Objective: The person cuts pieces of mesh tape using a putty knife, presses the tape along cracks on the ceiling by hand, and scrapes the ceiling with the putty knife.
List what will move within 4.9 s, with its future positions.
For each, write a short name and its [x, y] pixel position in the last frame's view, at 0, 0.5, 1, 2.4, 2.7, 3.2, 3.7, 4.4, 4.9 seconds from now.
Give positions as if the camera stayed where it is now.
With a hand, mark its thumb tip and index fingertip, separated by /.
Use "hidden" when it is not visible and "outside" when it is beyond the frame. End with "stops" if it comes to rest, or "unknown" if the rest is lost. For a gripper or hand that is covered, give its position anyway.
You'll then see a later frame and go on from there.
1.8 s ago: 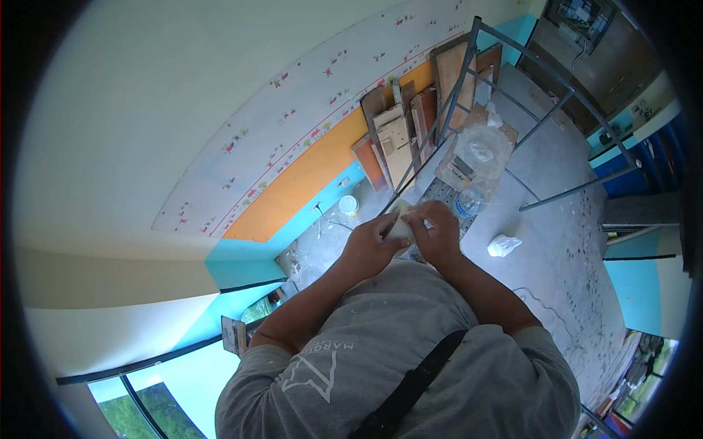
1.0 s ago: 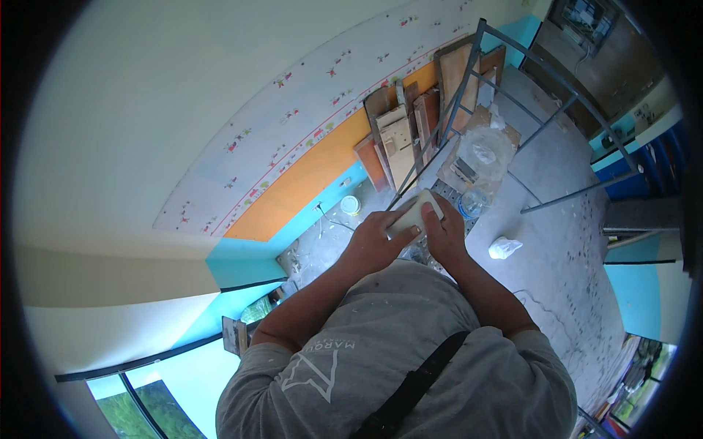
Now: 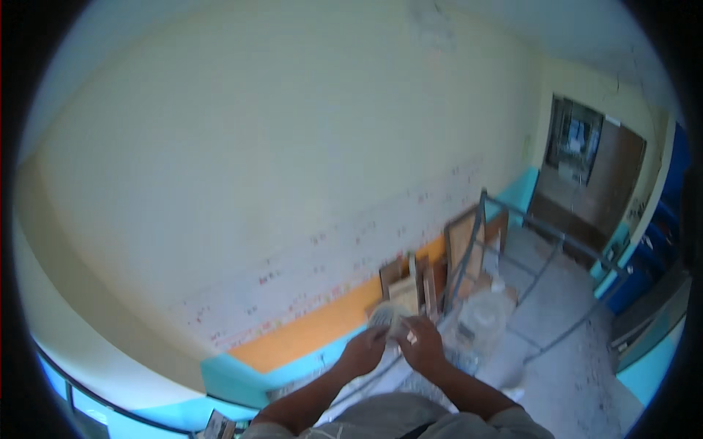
roll of white mesh tape: [388, 320] [331, 208] hidden [256, 314] [334, 362] [342, 377] [331, 380] [346, 384] [358, 388]
wide putty knife with wooden grip: [219, 426] [219, 426] [219, 426] [219, 426] [219, 426] [219, 426] [219, 426] [277, 395] [334, 383]
left hand: [385, 339]/[385, 328] [344, 261]/[336, 220] [182, 1]/outside [264, 314]/[251, 308] [331, 361]/[327, 361] [340, 374]/[328, 372] [281, 403]/[258, 395] [282, 404]/[285, 394] [329, 400]/[336, 386]
right hand: [396, 338]/[403, 320] [374, 202]/[377, 196] outside [414, 184]/[408, 185] [359, 343]/[357, 360] [344, 363]/[344, 356] [329, 372]/[322, 362] [345, 383]/[335, 365] [361, 383]/[342, 365]

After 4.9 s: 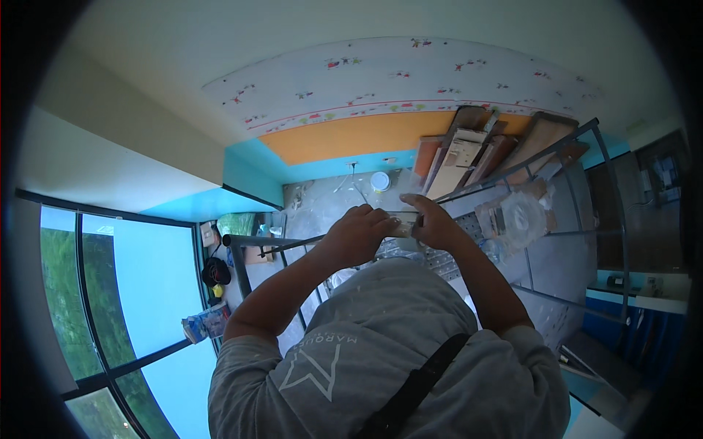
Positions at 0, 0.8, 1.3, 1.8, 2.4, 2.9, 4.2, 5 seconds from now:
roll of white mesh tape: [408, 233] [413, 211] [361, 202] [219, 234] [231, 237] [232, 238] hidden hidden
wide putty knife with wooden grip: [400, 224] [358, 205] [329, 215] hidden hidden [212, 244] hidden hidden
strip of white mesh tape: hidden [433, 172] [417, 180] [403, 188] [407, 214] [405, 218] hidden hidden
left hand: [376, 239]/[392, 225] [352, 213]/[361, 188] [350, 232]/[340, 209] [223, 239]/[219, 236] [228, 243]/[225, 233] [208, 240]/[191, 224] unknown
right hand: [415, 229]/[404, 198] [417, 207]/[423, 172] [368, 196]/[378, 156] [396, 197]/[397, 184] [411, 213]/[410, 208] [409, 218]/[405, 214] unknown

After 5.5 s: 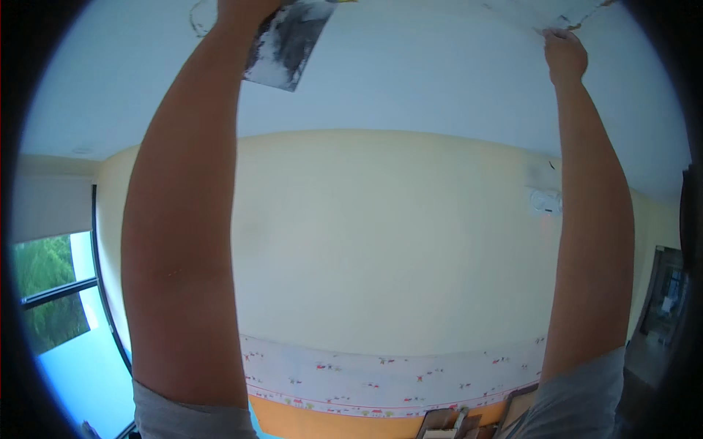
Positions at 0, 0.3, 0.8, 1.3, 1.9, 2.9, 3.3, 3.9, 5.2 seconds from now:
wide putty knife with wooden grip: [286, 44] [279, 43] [279, 43] [275, 44] [278, 46] [284, 46] [291, 46] [245, 86] [205, 330]
strip of white mesh tape: [511, 15] [539, 19] [542, 25] [531, 17] [547, 13] [555, 25] [533, 21] [500, 2] [500, 2]
left hand: outside outside outside outside outside outside outside [254, 17]/[235, 20] [209, 279]/[209, 288]
right hand: [542, 25]/[546, 28] [548, 25]/[558, 31] [553, 30]/[561, 38] [551, 23]/[563, 27] [540, 18]/[555, 25] outside/[506, 9] outside outside [324, 249]/[340, 261]

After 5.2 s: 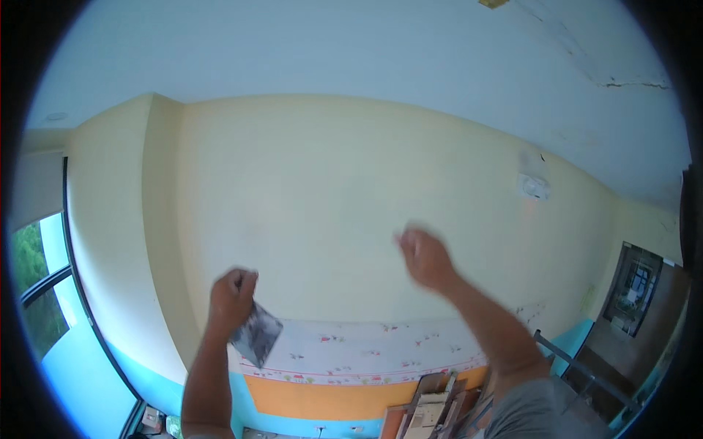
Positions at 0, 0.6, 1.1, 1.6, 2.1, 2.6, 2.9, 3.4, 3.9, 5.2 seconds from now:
wide putty knife with wooden grip: [256, 334] [289, 409] [298, 417] [322, 418] [319, 433] [325, 433] outside [406, 433] [443, 428] outside
left hand: [256, 273]/[250, 282] [271, 373]/[266, 372] [280, 382]/[276, 385] [301, 388]/[300, 398] [293, 415]/[296, 423] [317, 425]/[315, 427] [332, 432]/[334, 432] [408, 415]/[407, 419] [445, 422]/[442, 419] outside
right hand: [400, 235]/[412, 246] [327, 421]/[332, 425] [325, 424]/[328, 427] [337, 430]/[346, 428] [331, 437]/[344, 436] [356, 436]/[358, 438] outside unknown

